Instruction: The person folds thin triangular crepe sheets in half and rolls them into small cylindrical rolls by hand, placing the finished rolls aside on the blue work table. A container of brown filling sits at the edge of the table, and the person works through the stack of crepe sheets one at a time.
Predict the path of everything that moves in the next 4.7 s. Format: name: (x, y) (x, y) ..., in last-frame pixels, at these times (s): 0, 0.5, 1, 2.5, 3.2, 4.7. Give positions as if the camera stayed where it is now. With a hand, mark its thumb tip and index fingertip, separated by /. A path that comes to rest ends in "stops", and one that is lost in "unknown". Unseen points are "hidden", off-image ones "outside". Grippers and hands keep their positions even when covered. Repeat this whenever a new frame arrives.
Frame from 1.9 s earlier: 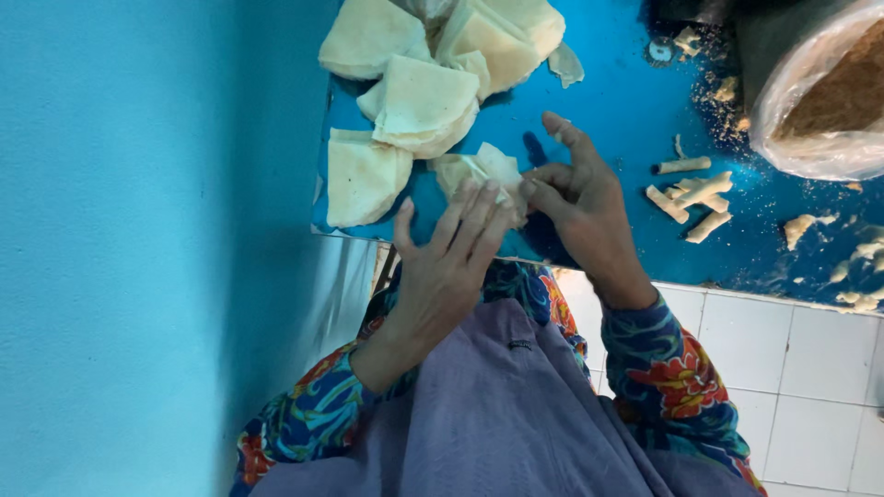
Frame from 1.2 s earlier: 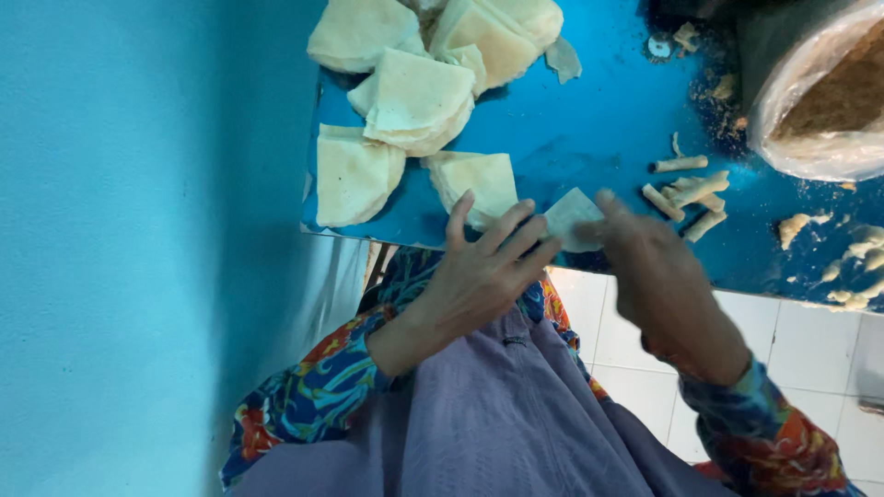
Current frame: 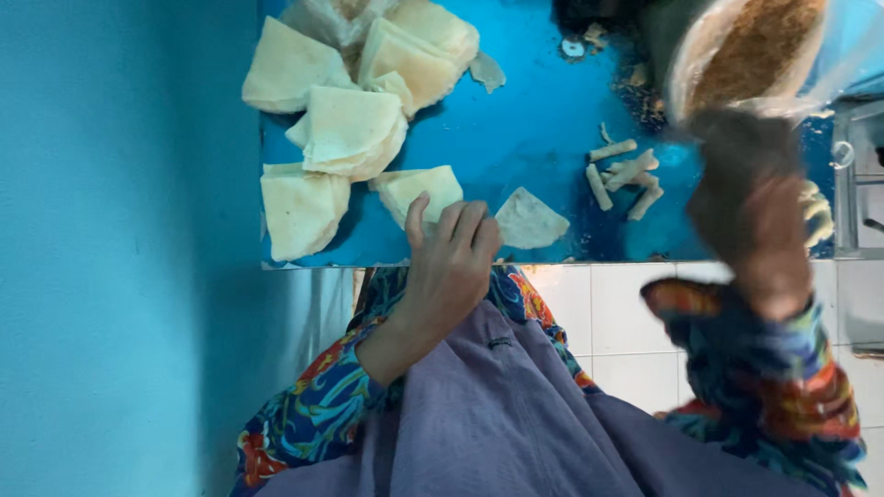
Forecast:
thin triangular crepe sheet: (529, 221) (529, 221) (529, 221) (424, 260) (398, 256) (362, 268)
left hand: (493, 236)/(493, 228) (442, 243)/(468, 215) (441, 269)/(456, 261) (396, 289)/(397, 285) (374, 283)/(375, 275) (380, 297)/(353, 235)
right hand: (711, 163)/(676, 150) (674, 74)/(719, 12) (644, 122)/(679, 66) (418, 293)/(405, 241) (405, 283)/(380, 240) (416, 303)/(379, 246)

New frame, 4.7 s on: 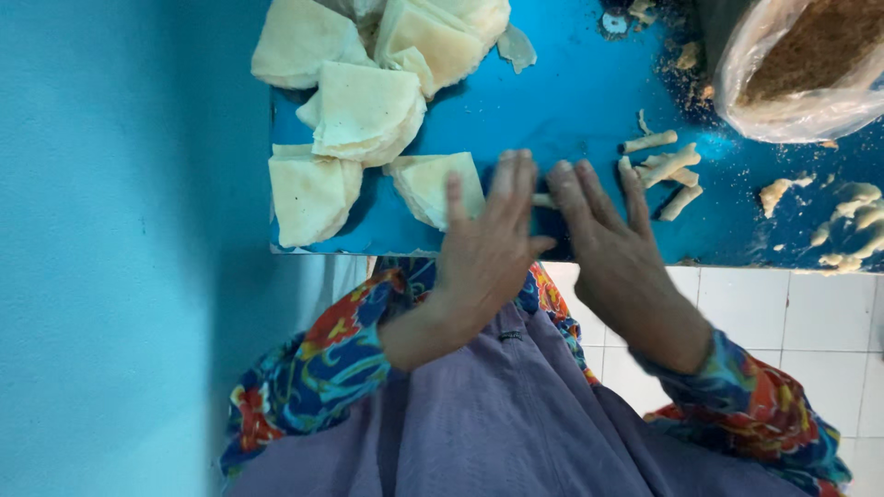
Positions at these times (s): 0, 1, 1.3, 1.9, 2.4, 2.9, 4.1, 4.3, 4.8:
thin triangular crepe sheet: (543, 202) (624, 103) stops
thin triangular crepe sheet: hidden (445, 181) (538, 158) (547, 224) (541, 222) (532, 227) stops
left hand: (548, 236)/(532, 163) (435, 238)/(445, 205) (439, 238)/(455, 212) (523, 262)/(526, 233) (518, 263)/(525, 236) (512, 250)/(506, 227) (501, 246)/(508, 243) (503, 244)/(508, 240) (493, 242)/(498, 243)
right hand: (593, 243)/(567, 176) (463, 203)/(472, 140) (560, 157)/(595, 89) (600, 227)/(538, 193) (592, 228)/(531, 194) (824, 109)/(815, 90) (581, 205)/(603, 158) (530, 240)/(534, 218) (598, 256)/(564, 223)

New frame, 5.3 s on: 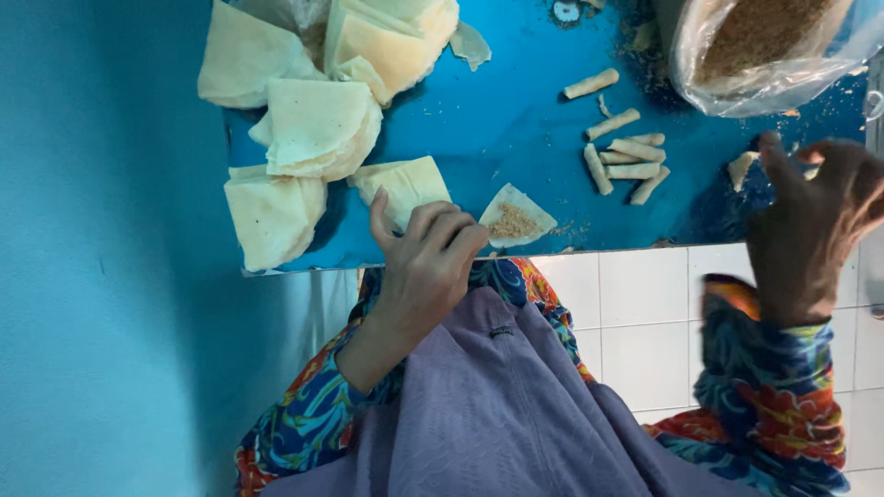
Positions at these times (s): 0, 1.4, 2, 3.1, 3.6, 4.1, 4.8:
thin triangular crepe sheet: (515, 220) (510, 211) (496, 216) (491, 204) (492, 204) (485, 199) (475, 196)
left hand: (475, 239)/(482, 239) (493, 231)/(497, 212) (490, 243)/(498, 225) (498, 230)/(502, 216) (498, 203)/(493, 199) (484, 200)/(486, 197) (472, 218)/(469, 204)
right hand: (804, 209)/(777, 164) (565, 217)/(556, 168) (533, 222)/(506, 171) (521, 212)/(500, 150) (515, 210)/(511, 120) (514, 200)/(503, 141) (522, 204)/(499, 172)

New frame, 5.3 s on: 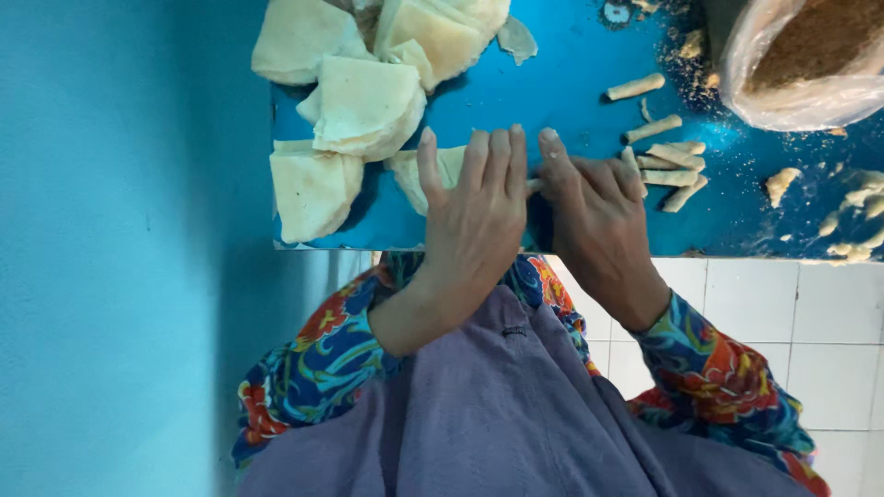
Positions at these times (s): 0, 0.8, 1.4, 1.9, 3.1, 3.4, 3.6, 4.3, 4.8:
small stack of crepe sheets: (423, 179) (423, 179) (423, 179) (423, 179) (423, 179) (423, 179) (423, 179) (423, 179) (442, 150)
bunch of small crepe rolls: (666, 164) (677, 166) (696, 155) (751, 149) (614, 301) hidden hidden hidden hidden
left hand: (520, 189)/(513, 129) (635, 169)/(668, 109) (646, 137)/(659, 123) (640, 133)/(661, 111) (548, 354)/(557, 318) (546, 347)/(556, 321) (538, 340)/(552, 323) (488, 284)/(489, 270) (440, 163)/(420, 117)
right hand: (556, 194)/(555, 135) (663, 205)/(706, 101) (688, 170)/(729, 85) (722, 155)/(787, 92) (644, 262)/(622, 250) (583, 234)/(585, 208) (608, 254)/(604, 247) (499, 220)/(507, 187) (469, 165)/(462, 122)

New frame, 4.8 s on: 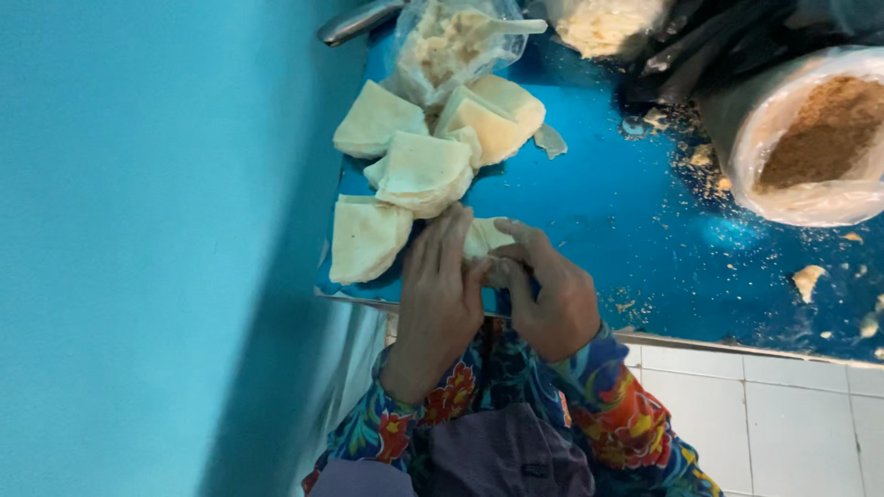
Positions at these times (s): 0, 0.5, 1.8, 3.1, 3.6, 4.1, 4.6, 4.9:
thin triangular crepe sheet: hidden hidden (535, 243) (592, 281) stops
small stack of crepe sheets: (485, 244) (469, 268) (529, 249) (462, 248) stops
left hand: (480, 257)/(467, 214) (461, 278)/(461, 247) (504, 244)/(512, 214) (564, 321)/(562, 295) (562, 317)/(563, 294) (560, 321)/(566, 294) (553, 318)/(558, 300) (555, 319)/(561, 299)
right hand: (508, 261)/(505, 221) (485, 283)/(484, 201) (543, 275)/(578, 213) outside (742, 299)/(695, 270) (645, 277)/(606, 244) (846, 172)/(823, 140) (804, 114)/(805, 84)

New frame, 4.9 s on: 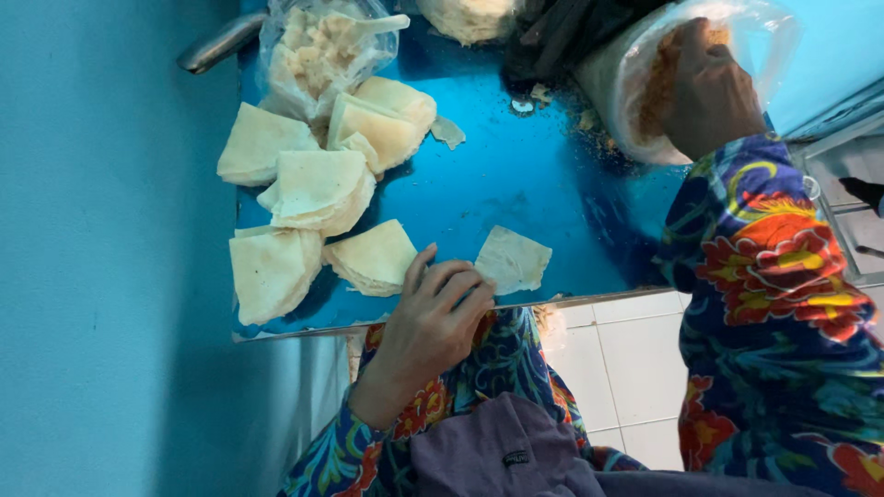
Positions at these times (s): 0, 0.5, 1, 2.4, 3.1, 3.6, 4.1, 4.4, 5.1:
thin triangular crepe sheet: (511, 262) (511, 262) (511, 262) (518, 255) (510, 258) (501, 247) (504, 247) (508, 260) (508, 253)
left hand: (490, 306)/(491, 286) (488, 298)/(488, 286) (488, 278)/(475, 276) (497, 296)/(508, 268) (499, 275)/(502, 272) (490, 273)/(499, 255) (495, 272)/(505, 256) (497, 253)/(497, 255) (504, 248)/(501, 245)
right hand: (658, 71)/(651, 44) (660, 91)/(661, 62) (514, 271)/(515, 239) (556, 249)/(537, 197) (544, 300)/(513, 228) (519, 266)/(485, 186) (541, 286)/(498, 249) (524, 250)/(503, 155) (521, 252)/(509, 152)

